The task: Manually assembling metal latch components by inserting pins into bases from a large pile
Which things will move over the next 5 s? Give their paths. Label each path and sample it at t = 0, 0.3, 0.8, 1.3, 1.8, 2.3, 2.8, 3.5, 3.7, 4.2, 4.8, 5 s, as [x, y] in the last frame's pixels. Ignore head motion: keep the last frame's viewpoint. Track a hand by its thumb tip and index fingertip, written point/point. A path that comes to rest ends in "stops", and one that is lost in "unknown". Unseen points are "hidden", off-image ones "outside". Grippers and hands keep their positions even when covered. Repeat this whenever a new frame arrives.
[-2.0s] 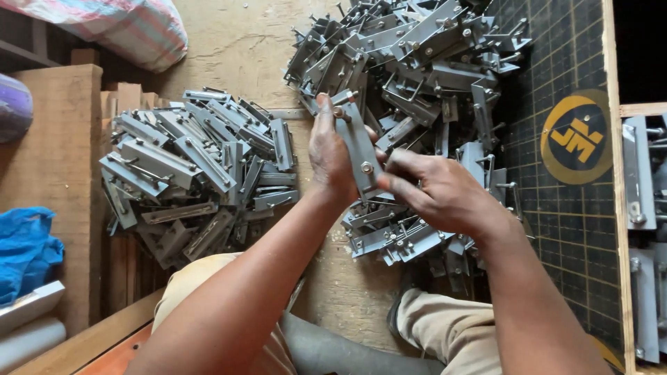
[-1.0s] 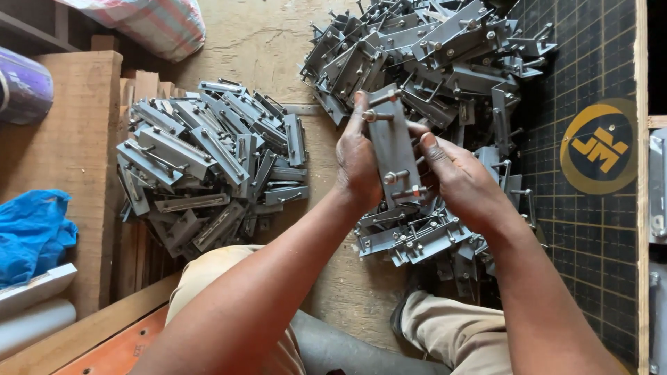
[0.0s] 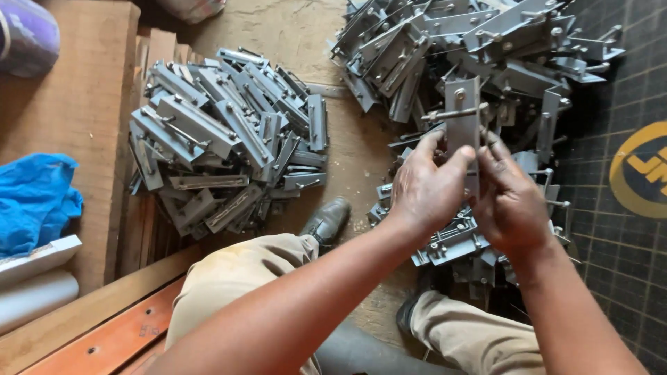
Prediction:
grey metal latch bracket with bolts: [463, 135] [374, 124] [307, 126] stops
grey metal latch bracket with bolts: hidden hidden hidden hidden [434, 165] [482, 161] [470, 159] [453, 136] [457, 138] [456, 139] [463, 144] [463, 146]
left hand: [466, 149]/[450, 129] [432, 146]/[404, 136] [393, 139]/[385, 144] [376, 110]/[381, 111] [393, 99]/[397, 111] [493, 102]/[472, 137] [511, 115]/[461, 136] [480, 128]/[457, 117] [483, 131]/[459, 118] [481, 133]/[459, 116] [487, 141]/[465, 123] [487, 141]/[464, 122]
right hand: [475, 175]/[473, 138] [387, 147]/[390, 123] [311, 158]/[318, 128] [416, 191]/[419, 180] [434, 175]/[442, 160] [466, 152]/[483, 138] [452, 161]/[459, 138] [511, 125]/[506, 133] [529, 122]/[509, 142] [512, 133]/[512, 130] [545, 121]/[505, 160] [513, 134]/[500, 147]

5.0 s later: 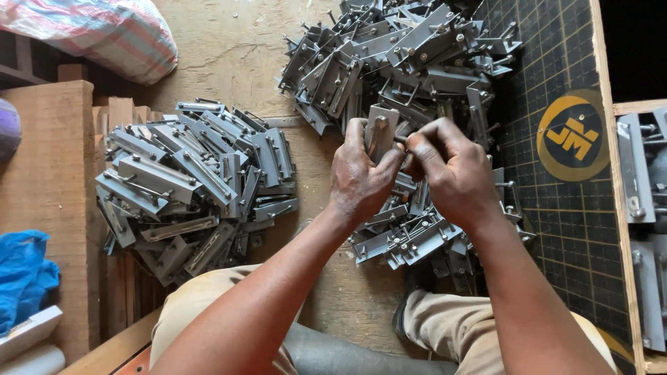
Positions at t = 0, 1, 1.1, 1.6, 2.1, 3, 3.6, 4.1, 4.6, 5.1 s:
grey metal latch bracket with bolts: [379, 153] [378, 152] [379, 153] [370, 150] [352, 151] [348, 153] [353, 152] stops
left hand: [399, 145]/[379, 132] [399, 144]/[380, 131] [400, 146]/[381, 132] [393, 142]/[375, 135] [371, 123]/[357, 131] [364, 120]/[353, 130] [374, 123]/[360, 133] [372, 121]/[360, 131] [377, 121]/[365, 133] [370, 123]/[359, 133]
right hand: [411, 136]/[408, 148] [411, 136]/[412, 137] [420, 126]/[406, 158] [421, 123]/[403, 161] [389, 153]/[404, 190] [380, 176]/[394, 174] [386, 158]/[407, 192] [378, 173]/[394, 174] [382, 170]/[396, 177] [382, 163]/[405, 191]

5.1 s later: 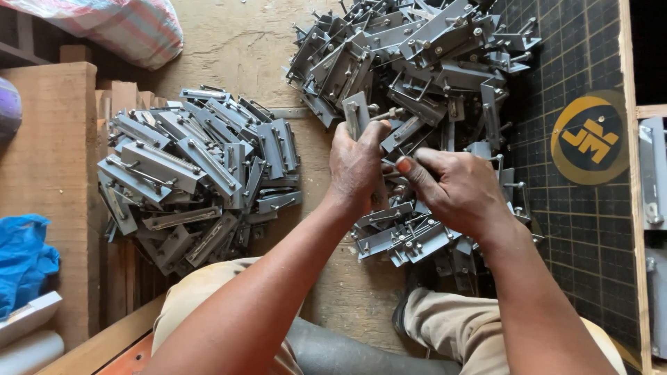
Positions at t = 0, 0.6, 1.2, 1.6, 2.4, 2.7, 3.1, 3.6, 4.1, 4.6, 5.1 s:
grey metal latch bracket with bolts: [367, 150] [368, 151] [369, 153] [374, 151] [395, 166] [398, 170] [399, 172] [397, 171] [404, 176] stops
left hand: [385, 118]/[372, 128] [384, 120]/[371, 128] [389, 121]/[374, 131] [385, 104]/[384, 119] [407, 116]/[412, 147] [414, 122]/[415, 155] [418, 122]/[419, 158] [413, 122]/[415, 157] [423, 129]/[422, 160] [420, 131]/[422, 161] [418, 128]/[422, 160]
right hand: [397, 161]/[419, 190] [395, 163]/[418, 190] [397, 169]/[410, 186] [433, 128]/[427, 159] [429, 129]/[429, 124] [437, 128]/[429, 132] [435, 130]/[427, 137] [431, 138]/[433, 132] [440, 124]/[429, 171] [432, 128]/[426, 145] [426, 133]/[425, 147]

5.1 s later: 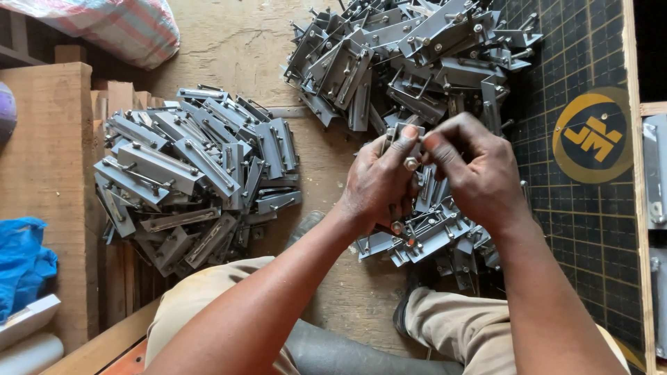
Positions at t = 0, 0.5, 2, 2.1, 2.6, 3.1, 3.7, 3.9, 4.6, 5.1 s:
grey metal latch bracket with bolts: [400, 175] [402, 179] [357, 153] [356, 152] [376, 158] [392, 167] [394, 175] [393, 174] [397, 178] [383, 165]
left hand: [417, 127]/[421, 159] [419, 129]/[420, 159] [332, 94]/[359, 121] [327, 92]/[357, 118] [377, 105]/[386, 133] [391, 116]/[397, 144] [388, 127]/[398, 159] [384, 125]/[396, 162] [393, 131]/[399, 170] [403, 135]/[385, 154]
right hand: [425, 132]/[424, 146] [439, 120]/[425, 163] [389, 159]/[392, 193] [389, 151]/[381, 192] [412, 133]/[396, 136] [415, 127]/[399, 116] [421, 134]/[401, 124] [427, 139]/[400, 130] [430, 155]/[406, 143] [399, 137]/[399, 134]

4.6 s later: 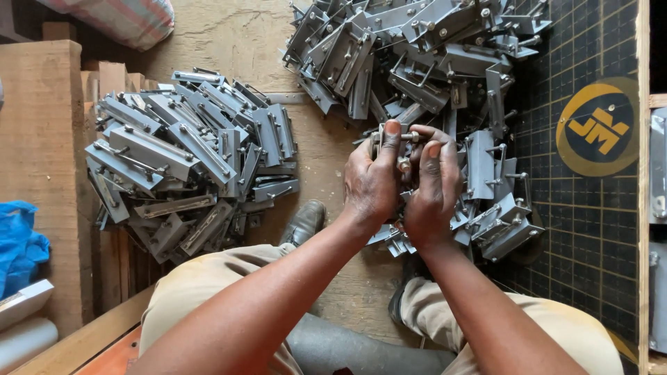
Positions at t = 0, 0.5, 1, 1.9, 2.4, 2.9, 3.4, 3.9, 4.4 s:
grey metal latch bracket with bolts: [399, 170] [385, 156] [401, 167] [423, 154] [433, 143] [450, 139] [441, 136] [443, 128] [433, 137]
left hand: [397, 121]/[401, 161] [407, 126]/[387, 145] [406, 155]/[415, 142] [423, 217]/[415, 162] [422, 186]/[424, 149] [413, 148]/[441, 139] [397, 154]/[431, 146] [416, 127]/[429, 153] [422, 142]/[432, 140]
right hand: [434, 147]/[410, 133] [403, 127]/[403, 124] [434, 150]/[433, 133] [451, 117]/[465, 117] [498, 90]/[469, 102] [537, 85]/[490, 83] [499, 95]/[482, 85] [513, 99]/[501, 103] [486, 94]/[473, 118]

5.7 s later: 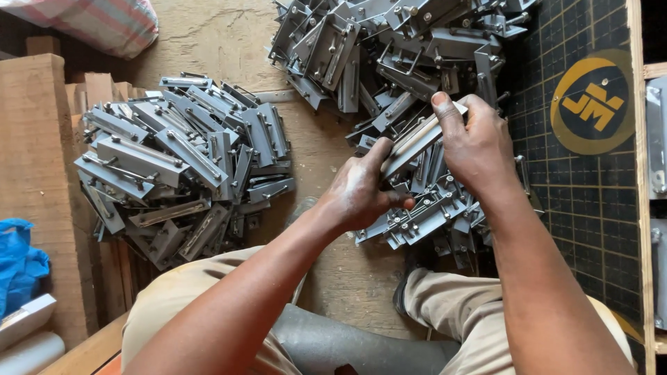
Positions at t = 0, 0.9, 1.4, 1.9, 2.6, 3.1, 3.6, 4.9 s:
grey metal latch bracket with bolts: [419, 143] [404, 148] [397, 157] [378, 152] [344, 134] stops
left hand: [417, 205]/[397, 162] [405, 181]/[393, 163] [408, 175]/[408, 152] [385, 147]/[380, 131] [342, 113]/[333, 99] [339, 109]/[329, 99] [335, 104]/[325, 102] [323, 89]/[345, 99]
right hand: [437, 94]/[445, 126] [408, 97]/[411, 141] [400, 110]/[411, 125] [434, 89]/[408, 112] [377, 175]/[375, 161] [376, 163]/[377, 158] [375, 151]/[380, 163] [374, 140]/[388, 182]

